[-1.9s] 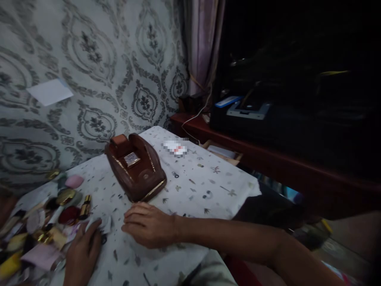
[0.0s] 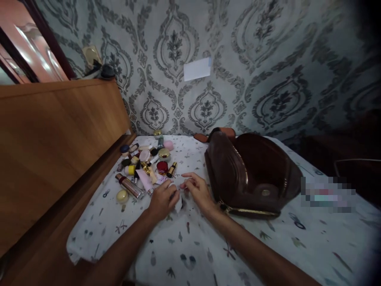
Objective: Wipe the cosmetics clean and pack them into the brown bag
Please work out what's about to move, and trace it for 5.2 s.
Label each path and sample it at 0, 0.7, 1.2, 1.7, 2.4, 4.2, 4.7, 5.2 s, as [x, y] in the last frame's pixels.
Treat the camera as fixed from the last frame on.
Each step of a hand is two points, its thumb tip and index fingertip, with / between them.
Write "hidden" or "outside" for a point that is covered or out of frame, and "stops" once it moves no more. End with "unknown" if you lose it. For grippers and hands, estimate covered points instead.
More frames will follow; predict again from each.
white wipe: [177, 202] [157, 170] hidden hidden [179, 182] [185, 198] [180, 197] [181, 198]
round pink compact: [145, 155] [145, 155] [146, 155] [149, 147] [199, 190] [194, 200] [193, 200] [196, 194]
left hand: [178, 190]/[176, 198] [161, 171]/[161, 166] [150, 155]/[149, 152] [157, 154]/[151, 143] [183, 185]/[184, 172] [189, 192]/[192, 185] [185, 187]/[190, 180] [184, 184]/[188, 178]
right hand: [186, 182]/[181, 178] [180, 187]/[176, 185] [180, 187]/[175, 186] [179, 185]/[176, 182] [188, 198]/[197, 178] [185, 211]/[191, 181] [189, 212]/[188, 183] [196, 202]/[194, 183]

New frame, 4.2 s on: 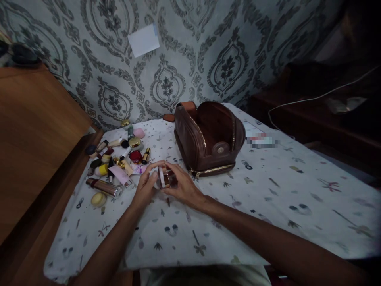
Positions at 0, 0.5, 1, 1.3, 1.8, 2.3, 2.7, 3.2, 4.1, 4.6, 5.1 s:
white wipe: [156, 178] [152, 179] [154, 180] [155, 177] [153, 176] [151, 176] [147, 179] [155, 179] [150, 177] [148, 176] hidden
round pink compact: [166, 177] [164, 178] [164, 171] [167, 170] [169, 173] [162, 184] [161, 181] [167, 175] [165, 178] [163, 173] [162, 187]
left hand: [157, 171]/[162, 164] [155, 168]/[159, 160] [153, 166]/[158, 159] [161, 171]/[161, 160] [166, 180]/[170, 168] [157, 171]/[162, 172] [150, 165]/[156, 169] [171, 188]/[160, 160] [156, 172]/[161, 164] [158, 171]/[156, 163] [148, 166]/[158, 168]
right hand: [160, 190]/[161, 161] [164, 189]/[158, 163] [165, 178]/[164, 162] [167, 171]/[165, 162] [167, 171]/[166, 165] [165, 189]/[159, 167] [166, 177]/[160, 170] [171, 167]/[162, 165] [168, 169]/[163, 165] [168, 171]/[166, 171] [168, 179]/[162, 175]

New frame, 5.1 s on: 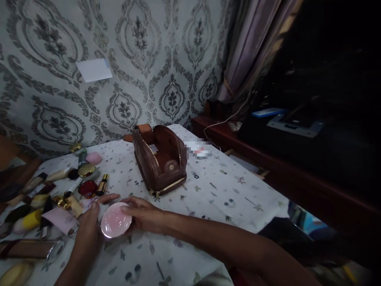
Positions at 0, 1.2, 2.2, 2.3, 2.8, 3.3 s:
white wipe: hidden hidden [102, 212] [110, 214] [113, 213] [110, 213]
round pink compact: [117, 220] [134, 227] [128, 220] [131, 209] [126, 202] [122, 201]
left hand: [99, 198]/[115, 197] [126, 218]/[132, 205] [109, 201]/[115, 202] [109, 202]/[117, 198] [128, 215]/[117, 190] [127, 214]/[114, 189]
right hand: [123, 208]/[119, 204] [136, 185]/[124, 200] [124, 193]/[118, 207] [129, 189]/[119, 203] [127, 187]/[118, 197] [119, 201]/[120, 191]

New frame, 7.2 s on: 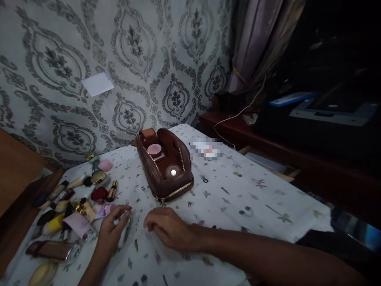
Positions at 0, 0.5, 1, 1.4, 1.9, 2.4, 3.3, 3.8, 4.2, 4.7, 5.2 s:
white wipe: [123, 230] [123, 230] [124, 226] [122, 225] [132, 234] [132, 233] [132, 232] [113, 214] hidden hidden hidden
left hand: [129, 211]/[131, 210] [130, 211]/[131, 211] [128, 212]/[132, 213] [130, 217]/[134, 217] [137, 232]/[139, 217] [133, 226]/[135, 217] [137, 233]/[138, 222] [115, 209]/[119, 205] [78, 185]/[80, 182] [105, 180]/[100, 175] [103, 182]/[99, 172]
right hand: [156, 227]/[144, 229] [157, 220]/[143, 198] [154, 219]/[139, 203] [153, 219]/[139, 204] [158, 229]/[139, 207] [160, 226]/[146, 193] [146, 228]/[133, 227] [129, 210]/[123, 209] [120, 201]/[118, 199] [123, 201]/[119, 200] [124, 189]/[118, 195]

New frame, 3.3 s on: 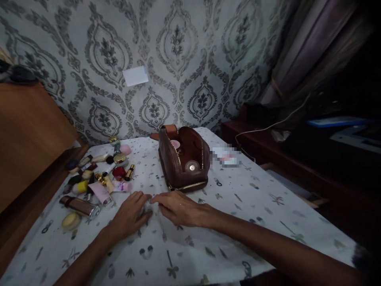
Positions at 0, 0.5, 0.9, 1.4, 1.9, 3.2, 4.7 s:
white wipe: [146, 209] [131, 190] hidden hidden hidden [121, 195] hidden
frosted jar with gold lid: [120, 160] [120, 160] [120, 160] [121, 158] [127, 161] [133, 194] [134, 191]
left hand: [150, 211]/[152, 202] [134, 186]/[137, 185] [105, 160]/[106, 158] [125, 161]/[121, 156] [128, 161]/[125, 153] [128, 175]/[130, 177] unknown
right hand: [161, 207]/[149, 204] [149, 188]/[144, 187] [139, 181]/[137, 179] [142, 182]/[138, 180] [144, 172]/[138, 175] [130, 198]/[132, 176] [142, 178]/[131, 184]

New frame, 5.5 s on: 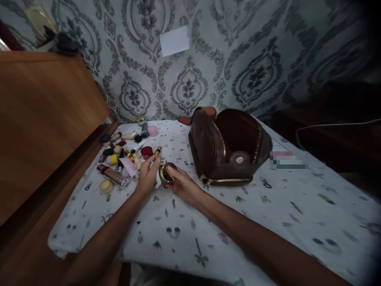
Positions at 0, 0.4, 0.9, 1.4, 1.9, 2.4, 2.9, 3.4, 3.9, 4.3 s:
white wipe: [157, 176] [156, 179] [150, 176] [152, 176] [152, 174] [153, 171] [163, 162] [165, 170] [163, 166] [161, 167]
frosted jar with gold lid: [168, 173] [167, 175] [161, 173] [162, 178] [163, 176] [163, 180] [173, 167] [173, 167] [171, 166] [167, 164]
left hand: [161, 157]/[165, 162] [162, 158]/[167, 162] [155, 154]/[160, 160] [155, 156]/[160, 163] [152, 153]/[161, 159] [151, 152]/[157, 160] [168, 166]/[164, 149] [171, 171]/[167, 153] [174, 172]/[166, 151] [175, 171]/[170, 159]
right hand: [167, 167]/[163, 165] [167, 168]/[164, 166] [164, 171]/[161, 170] [164, 172]/[159, 170] [163, 175]/[161, 168] [165, 174]/[165, 171] [178, 158]/[167, 162] [177, 158]/[172, 165] [177, 162]/[174, 160] [177, 162]/[173, 157]

